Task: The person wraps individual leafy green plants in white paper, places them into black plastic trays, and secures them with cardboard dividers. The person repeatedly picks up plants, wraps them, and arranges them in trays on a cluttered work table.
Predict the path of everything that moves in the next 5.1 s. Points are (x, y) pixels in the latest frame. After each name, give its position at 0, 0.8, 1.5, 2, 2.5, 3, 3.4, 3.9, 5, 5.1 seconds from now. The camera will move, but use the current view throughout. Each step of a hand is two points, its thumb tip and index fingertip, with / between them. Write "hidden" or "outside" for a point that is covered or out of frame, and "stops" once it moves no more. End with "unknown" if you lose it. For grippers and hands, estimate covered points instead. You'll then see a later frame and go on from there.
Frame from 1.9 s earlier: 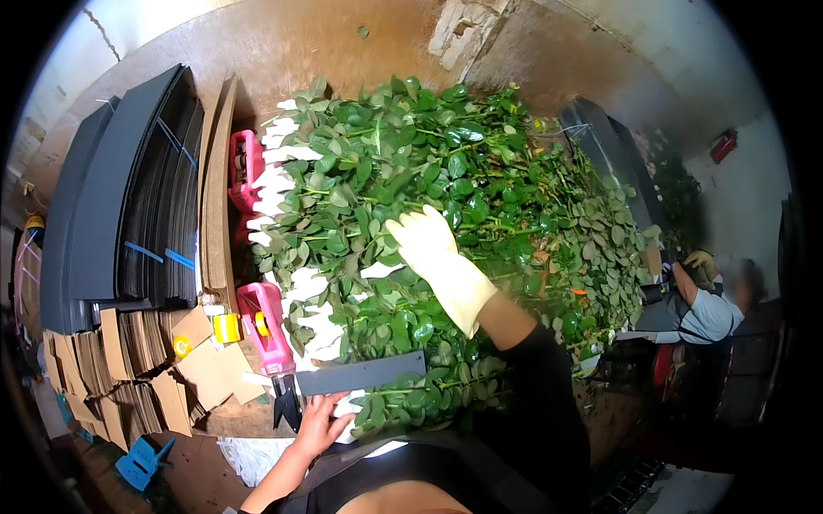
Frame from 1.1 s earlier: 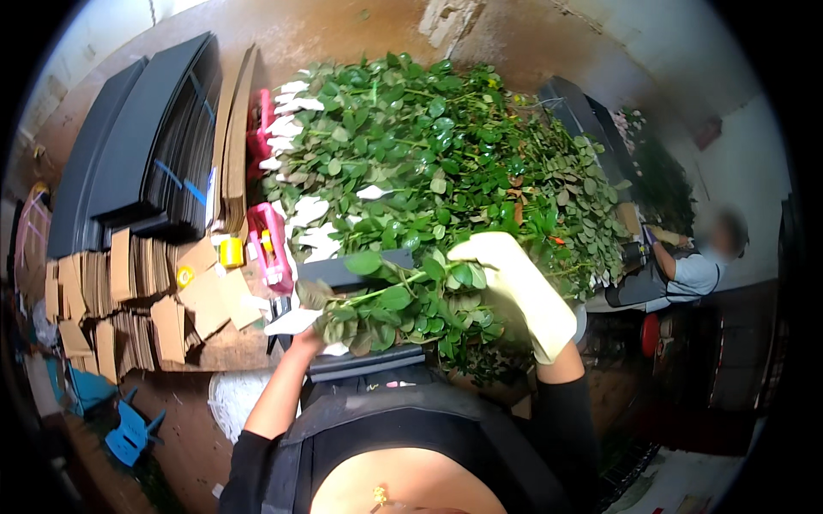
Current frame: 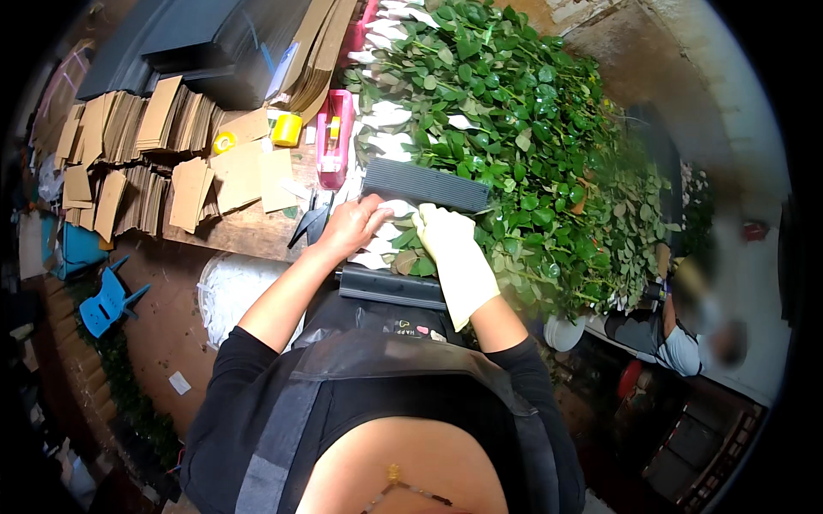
bunch of white mesh bud sleeves: (379, 244) (379, 244) (369, 249) (366, 251) (339, 253) (329, 266) hidden hidden hidden hidden
left hand: (391, 217)/(380, 213) (381, 206)/(371, 214) (368, 218)/(351, 219) (369, 240)/(355, 238) (359, 251)/(346, 246) (327, 234)/(338, 236) (303, 276)/(288, 278) (375, 273)/(371, 228) (392, 243)/(385, 228) (392, 242)/(385, 228)
right hand: (414, 216)/(426, 216) (409, 218)/(421, 216) (409, 238)/(424, 209) (403, 252)/(420, 208) (404, 256)/(400, 237) (408, 264)/(411, 265) (401, 263)/(405, 263) (397, 253)/(408, 248) (399, 244)/(404, 228) (408, 236)/(419, 219)

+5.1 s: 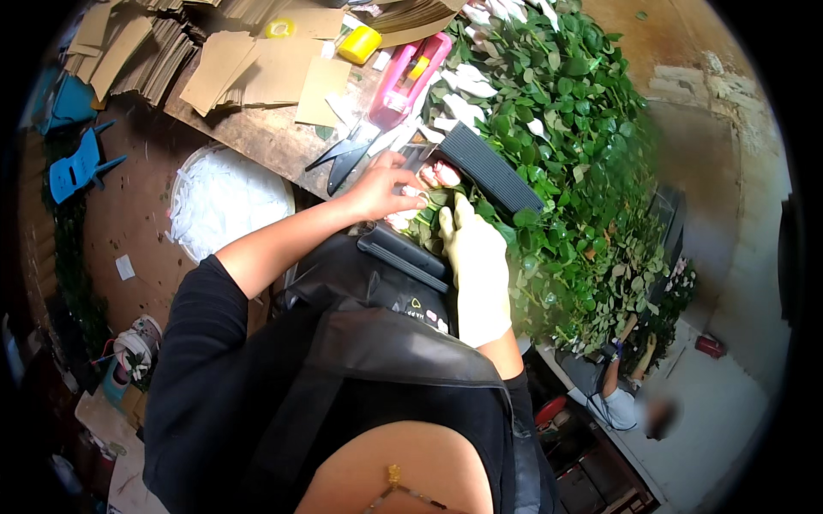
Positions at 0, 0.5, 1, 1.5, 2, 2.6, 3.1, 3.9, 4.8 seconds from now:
leafy rose stem: hidden hidden hidden hidden hidden hidden hidden (611, 135) (621, 222)
left hand: (420, 207)/(417, 189) (421, 207)/(420, 185) (422, 209)/(434, 191) (416, 207)/(417, 187) (408, 204)/(407, 178) (405, 200)/(410, 160) (399, 176)/(399, 159) (395, 190)/(395, 171) (400, 182)/(399, 167)
right hand: (443, 210)/(459, 197) (443, 202)/(444, 196) (442, 202)/(440, 199) (430, 206)/(445, 216) (489, 280)/(509, 255) (433, 192)/(438, 187) (422, 192)/(424, 187) (583, 123)/(580, 123) (637, 206)/(636, 193)

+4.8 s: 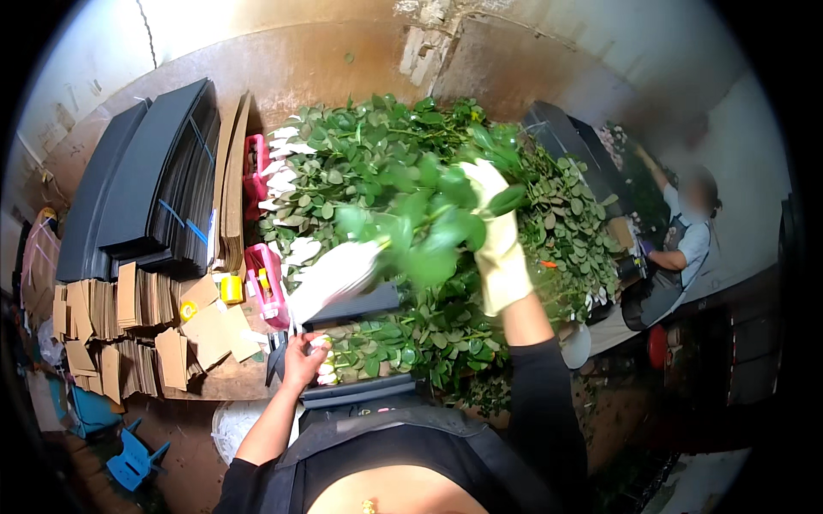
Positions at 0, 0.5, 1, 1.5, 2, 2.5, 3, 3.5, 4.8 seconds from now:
black corrugated wrapping sheet: (363, 305) (363, 305) (363, 305) (363, 305) (363, 305) (363, 305) (363, 305) (352, 355) (350, 308)
white mesh bud sleeve: (332, 278) (338, 445) outside (559, 501) (559, 501) (559, 501) (559, 501) (334, 401) hidden
leafy rose stem: (450, 218) (467, 318) (598, 349) (424, 305) (416, 318) (403, 320) (408, 317) (417, 317) hidden
left hand: (327, 349)/(319, 340) (331, 347)/(325, 336) (337, 343)/(327, 334) (337, 338)/(326, 330) (337, 339)/(326, 332) (336, 343)/(327, 334) (334, 342)/(323, 334) (305, 342)/(308, 339) (357, 348)/(364, 321)
right hand: (452, 190)/(442, 185) (479, 254)/(464, 241) (545, 302)/(541, 290) (470, 297)/(470, 293) (356, 335)/(345, 322) (341, 337)/(332, 327) (431, 396)/(443, 394) (376, 401)/(366, 393) (251, 351)/(236, 330)

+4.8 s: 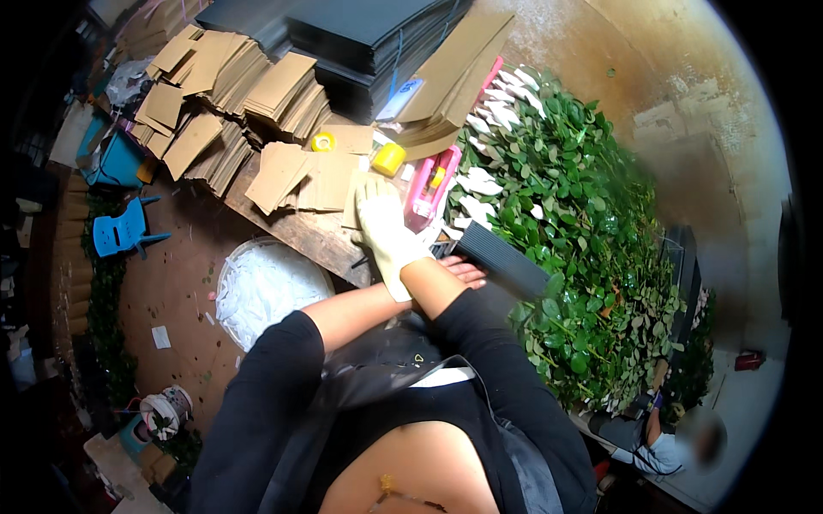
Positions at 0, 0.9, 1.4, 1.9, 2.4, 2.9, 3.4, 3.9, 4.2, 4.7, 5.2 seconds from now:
black corrugated wrapping sheet: (495, 266) (497, 282) (499, 292) (490, 295) stops
brown cardboard divider: (356, 199) (464, 294) stops
leafy rose stem: hidden hidden hidden (576, 195) (603, 167) hidden hidden hidden hidden hidden hidden
leafy rose stem: hidden hidden hidden hidden hidden (574, 194) (578, 201) (512, 356) (527, 357) (520, 320) (520, 349)
left hand: (460, 297)/(484, 280) (449, 305)/(469, 284) (433, 294)/(443, 284) (435, 306)/(443, 294) (434, 303)/(439, 294) (431, 304)/(438, 294) (431, 301)/(438, 293) (428, 323)/(456, 254) (427, 322)/(452, 287) (435, 322)/(442, 282) (422, 311)/(444, 261)
right hand: (359, 223)/(364, 195) (469, 296)/(459, 294) (462, 294)/(457, 311) (572, 206)/(572, 204) (611, 189)/(607, 192) (570, 211)/(568, 211) (603, 234)/(600, 231) (544, 368)/(546, 373) (553, 374)/(553, 371) (571, 326)/(566, 316) (573, 367)/(575, 348)

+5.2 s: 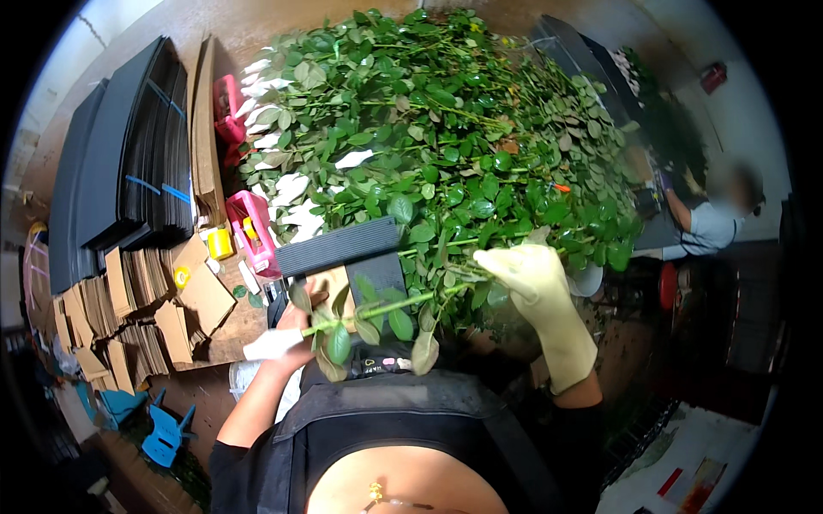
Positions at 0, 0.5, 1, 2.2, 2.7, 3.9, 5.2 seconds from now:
leafy rose stem: (444, 292) (460, 303) (438, 311) (438, 310) (438, 310) (438, 310) hidden
leafy rose stem: hidden hidden (406, 89) (405, 175) hidden hidden hidden
leafy rose stem: hidden hidden hidden hidden (376, 96) (440, 223) (464, 302)
left hand: (335, 333)/(312, 283) (343, 340)/(338, 323) (342, 344)/(339, 325) (348, 348)/(344, 328) (346, 346)/(341, 327) (346, 336)/(338, 300) (332, 319)/(335, 305)
right hand: (504, 271)/(484, 257) (493, 269)/(489, 258) (392, 97)/(391, 89) (421, 175)/(422, 171) (393, 92)/(389, 94) (486, 211)/(466, 193) (568, 228)/(564, 217)

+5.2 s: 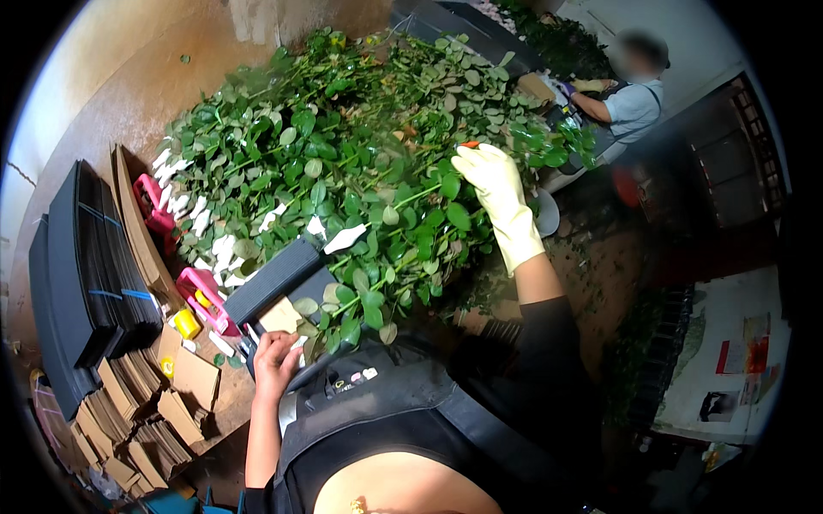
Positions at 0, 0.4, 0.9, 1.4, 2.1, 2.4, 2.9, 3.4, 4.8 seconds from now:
leafy rose stem: (392, 283) (368, 289) (359, 288) (359, 288) hidden hidden hidden hidden hidden
leafy rose stem: (444, 186) (349, 192) hidden hidden hidden hidden hidden hidden hidden
leafy rose stem: hidden hidden (275, 171) (255, 197) (354, 285) (354, 285) (354, 285) hidden hidden
leafy rose stem: hidden hidden hidden hidden hidden (269, 104) (304, 185) hidden hidden
leafy rose stem: hidden hidden hidden hidden hidden hidden hidden (245, 86) (407, 254)
left hand: (297, 352)/(294, 338) (302, 347)/(295, 338) (310, 353)/(301, 345) (311, 356)/(300, 343) (309, 354)/(291, 330) (313, 359)/(296, 335) (316, 364)/(298, 337) (314, 368)/(307, 343) (310, 346)/(284, 324)
right hand: (462, 172)/(453, 164) (382, 176)/(366, 161) (278, 179)/(282, 179) (271, 179)/(264, 181) (285, 162)/(274, 150) (260, 130)/(258, 123) (317, 173)/(302, 175) (245, 92)/(245, 83) (428, 232)/(428, 232)

